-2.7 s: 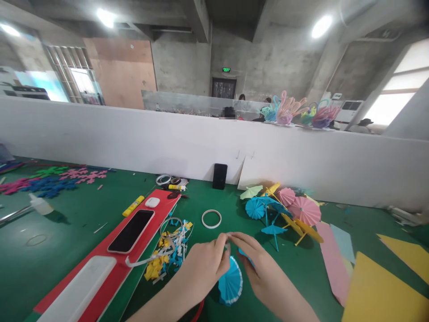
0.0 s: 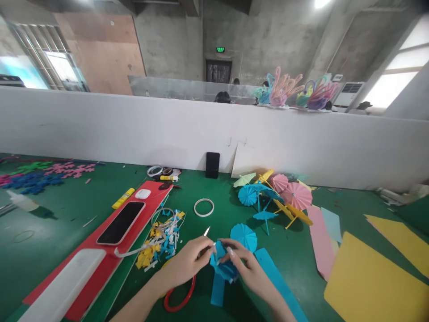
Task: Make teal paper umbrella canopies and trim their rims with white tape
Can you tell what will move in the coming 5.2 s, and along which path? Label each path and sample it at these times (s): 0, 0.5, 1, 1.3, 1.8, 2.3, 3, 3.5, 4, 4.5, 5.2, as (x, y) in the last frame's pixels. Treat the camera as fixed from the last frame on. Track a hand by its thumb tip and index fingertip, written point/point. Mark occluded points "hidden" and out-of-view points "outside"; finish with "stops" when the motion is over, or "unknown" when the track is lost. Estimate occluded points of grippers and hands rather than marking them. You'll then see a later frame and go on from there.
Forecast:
teal pleated paper canopy with white-taped rim: (225, 263) (216, 277) (215, 288) (215, 300) (215, 306) (213, 297) (213, 293) (213, 290) (211, 279) (208, 274) (208, 277)
left hand: (214, 248)/(216, 257) (201, 253)/(208, 257) (206, 256)/(213, 262) (208, 265)/(213, 276) (212, 269)/(215, 277) (211, 258)/(210, 270) (215, 256)/(207, 268) (211, 252)/(209, 266) (204, 255)/(209, 266) (211, 242)/(207, 257) (209, 238)/(197, 254)
right hand: (230, 251)/(220, 261) (229, 241)/(220, 269) (230, 264)/(223, 280) (233, 279)/(226, 294) (250, 283)/(226, 300) (239, 283)/(224, 289) (233, 293)/(224, 286) (215, 311)/(218, 285) (207, 308)/(209, 279) (210, 287)/(215, 280) (222, 286)/(210, 279)

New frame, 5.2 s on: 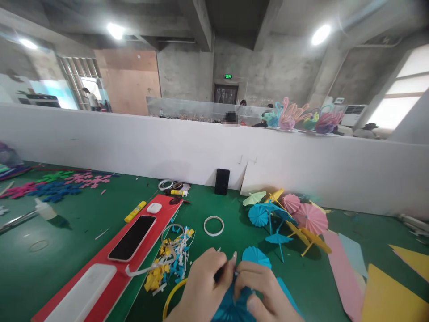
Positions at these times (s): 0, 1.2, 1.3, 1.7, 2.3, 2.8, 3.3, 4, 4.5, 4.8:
teal pleated paper canopy with white-taped rim: (233, 302) (211, 220) (211, 218) (213, 219) (211, 221) (221, 227) (219, 228) (225, 234) (222, 251) (224, 251)
left hand: (228, 259)/(217, 276) (224, 240)/(228, 243) (225, 241)/(231, 244) (225, 243)/(230, 252) (221, 245)/(228, 257) (222, 241)/(227, 255) (222, 240)/(225, 252) (218, 227)/(222, 243) (204, 250)/(213, 252) (207, 248)/(215, 255)
right hand: (253, 312)/(234, 305) (235, 221)/(217, 222) (234, 222)/(218, 219) (231, 227)/(220, 217) (231, 228)/(218, 220) (236, 247)/(224, 228) (239, 245)/(221, 233) (237, 238)/(225, 233) (234, 248)/(221, 250) (234, 245)/(224, 253)

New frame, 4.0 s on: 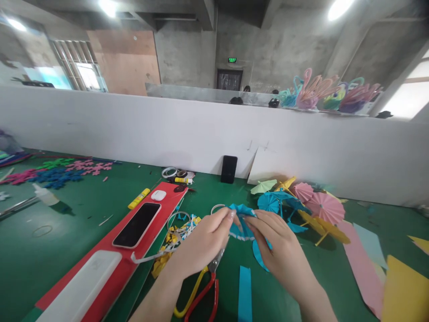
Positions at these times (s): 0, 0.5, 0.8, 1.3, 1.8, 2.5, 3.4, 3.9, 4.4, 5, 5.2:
teal pleated paper canopy with white-taped rim: (241, 222) (236, 240) (237, 240) (239, 239) (239, 246) (237, 256) (238, 263) (237, 260) (239, 256) (244, 257) (247, 263)
left hand: (234, 214)/(238, 232) (215, 239)/(225, 241) (219, 237)/(227, 245) (216, 239)/(231, 239) (228, 231)/(234, 241) (232, 226)/(239, 233) (232, 236)/(236, 245) (228, 235)/(236, 242) (229, 236)/(234, 242) (238, 224)/(235, 228) (238, 229)/(238, 240)
right hand: (255, 227)/(240, 222) (248, 237)/(234, 240) (248, 235)/(237, 242) (251, 236)/(238, 243) (250, 242)/(235, 236) (257, 233)/(252, 231) (247, 241)/(238, 248) (245, 243)/(234, 242) (248, 240)/(239, 244) (255, 239)/(247, 242) (255, 239)/(248, 243)

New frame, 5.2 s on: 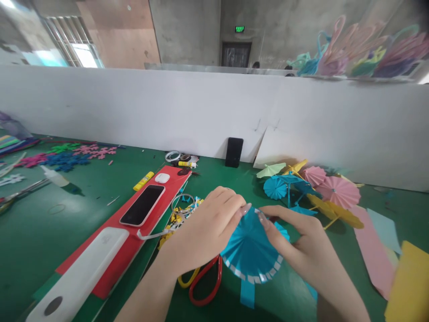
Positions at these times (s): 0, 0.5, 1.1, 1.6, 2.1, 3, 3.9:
teal pleated paper canopy with white-taped rim: (251, 244) (249, 245) (248, 239) (242, 234) (236, 199) (233, 202) (242, 202)
left hand: (242, 210)/(242, 221) (242, 211)/(242, 224) (237, 204)/(240, 214) (232, 197)/(233, 201) (251, 222)/(258, 225) (242, 218)/(254, 225) (245, 206)/(241, 221)
right hand: (261, 221)/(253, 224) (262, 221)/(245, 211) (266, 210)/(253, 201) (289, 195)/(242, 220) (260, 200)/(236, 198) (260, 204)/(239, 198) (266, 217)/(242, 205)

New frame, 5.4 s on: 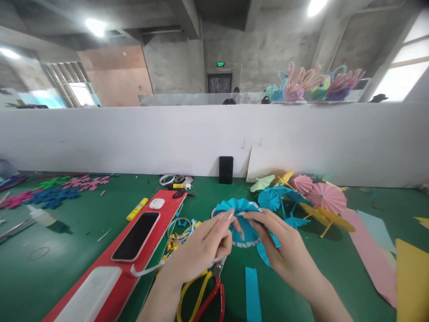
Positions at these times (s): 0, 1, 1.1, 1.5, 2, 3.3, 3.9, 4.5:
teal pleated paper canopy with white-taped rim: (238, 221) (235, 226) (234, 226) (239, 224) (244, 251) (243, 261) (241, 263) (239, 259)
left hand: (231, 214)/(225, 252) (232, 230)/(231, 232) (231, 230)/(232, 236) (234, 233)/(235, 242) (232, 229)/(239, 235) (229, 239)/(234, 246) (231, 238)/(236, 245) (229, 233)/(233, 241)
right hand: (257, 225)/(241, 219) (250, 234)/(232, 218) (250, 234)/(232, 218) (252, 227)/(238, 218) (240, 238)/(243, 244) (244, 235)/(227, 228) (244, 237)/(224, 229) (241, 237)/(228, 236)

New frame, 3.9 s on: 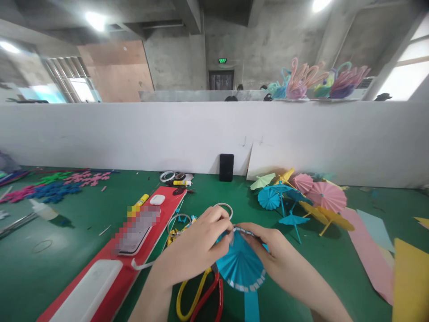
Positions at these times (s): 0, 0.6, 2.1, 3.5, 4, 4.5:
teal pleated paper canopy with white-taped rim: (240, 259) (238, 255) (243, 243) (249, 270) (246, 270) (246, 270)
left hand: (230, 234)/(235, 241) (229, 229)/(232, 236) (232, 224)/(231, 225) (245, 248)/(233, 251) (242, 249)/(233, 253) (243, 251)/(229, 251)
right hand: (243, 233)/(224, 225) (240, 233)/(227, 232) (243, 222)/(237, 221) (249, 233)/(247, 250) (241, 238)/(233, 246) (243, 236)/(243, 258)

